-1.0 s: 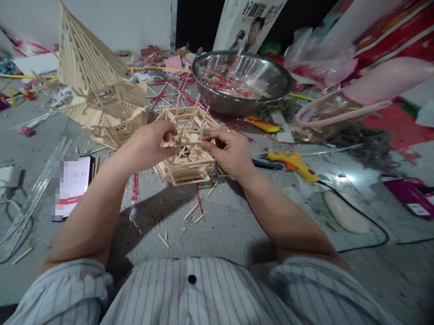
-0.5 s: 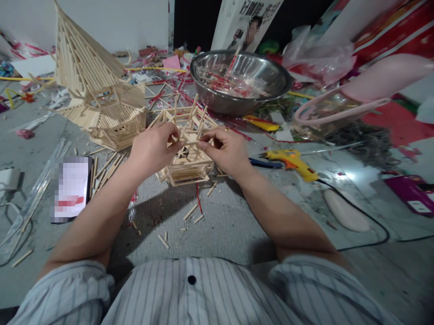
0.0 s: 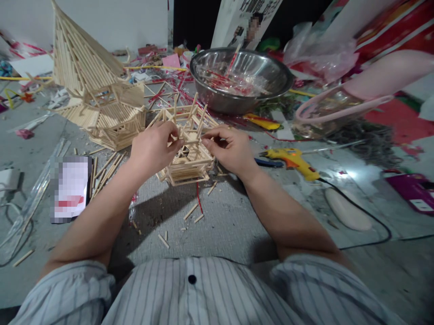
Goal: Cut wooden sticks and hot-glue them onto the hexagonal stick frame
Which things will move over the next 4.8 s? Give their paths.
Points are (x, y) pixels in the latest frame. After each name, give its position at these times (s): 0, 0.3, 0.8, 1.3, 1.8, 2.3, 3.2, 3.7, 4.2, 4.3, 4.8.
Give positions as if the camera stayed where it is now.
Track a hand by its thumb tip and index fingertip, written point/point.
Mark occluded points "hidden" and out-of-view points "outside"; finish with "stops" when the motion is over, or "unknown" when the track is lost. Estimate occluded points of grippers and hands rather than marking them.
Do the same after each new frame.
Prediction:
hexagonal wooden stick frame: (184, 152) (184, 152) (184, 152) (184, 152) (184, 152) (184, 152) (183, 158) (183, 165) (188, 172) stops
short wooden stick: (191, 212) (191, 212) (191, 212) (191, 212) (191, 212) (191, 212) (191, 212) (191, 212) (191, 212) (191, 212) (200, 184)
left hand: (180, 141)/(175, 140) (180, 141)/(175, 140) (179, 141)/(176, 141) (180, 142)/(176, 140) (168, 144)/(170, 141) (164, 140)/(167, 139) (147, 153)/(149, 152) (147, 153)/(151, 147) (142, 157)/(143, 154) (151, 170)/(153, 166) (157, 157)/(157, 155)
right hand: (202, 140)/(200, 141) (201, 143)/(198, 144) (201, 144)/(196, 143) (203, 143)/(201, 140) (202, 143)/(201, 137) (218, 142)/(208, 138) (208, 163)/(204, 157) (196, 175)/(199, 167) (206, 194)/(204, 195) (201, 203)/(197, 204) (199, 199)/(195, 199)

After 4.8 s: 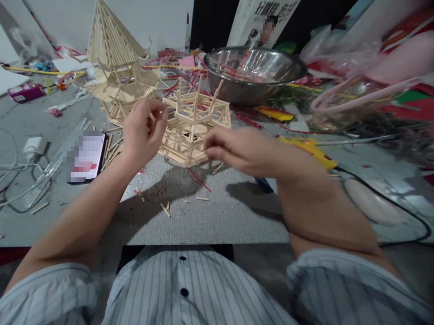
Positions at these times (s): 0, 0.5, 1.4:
short wooden stick: (203, 144) (217, 113) (208, 121)
left hand: (165, 114)/(165, 116) (193, 141)/(187, 140) (172, 130)/(161, 147)
right hand: (201, 160)/(198, 162) (223, 116)/(222, 111) (214, 121)/(218, 119)

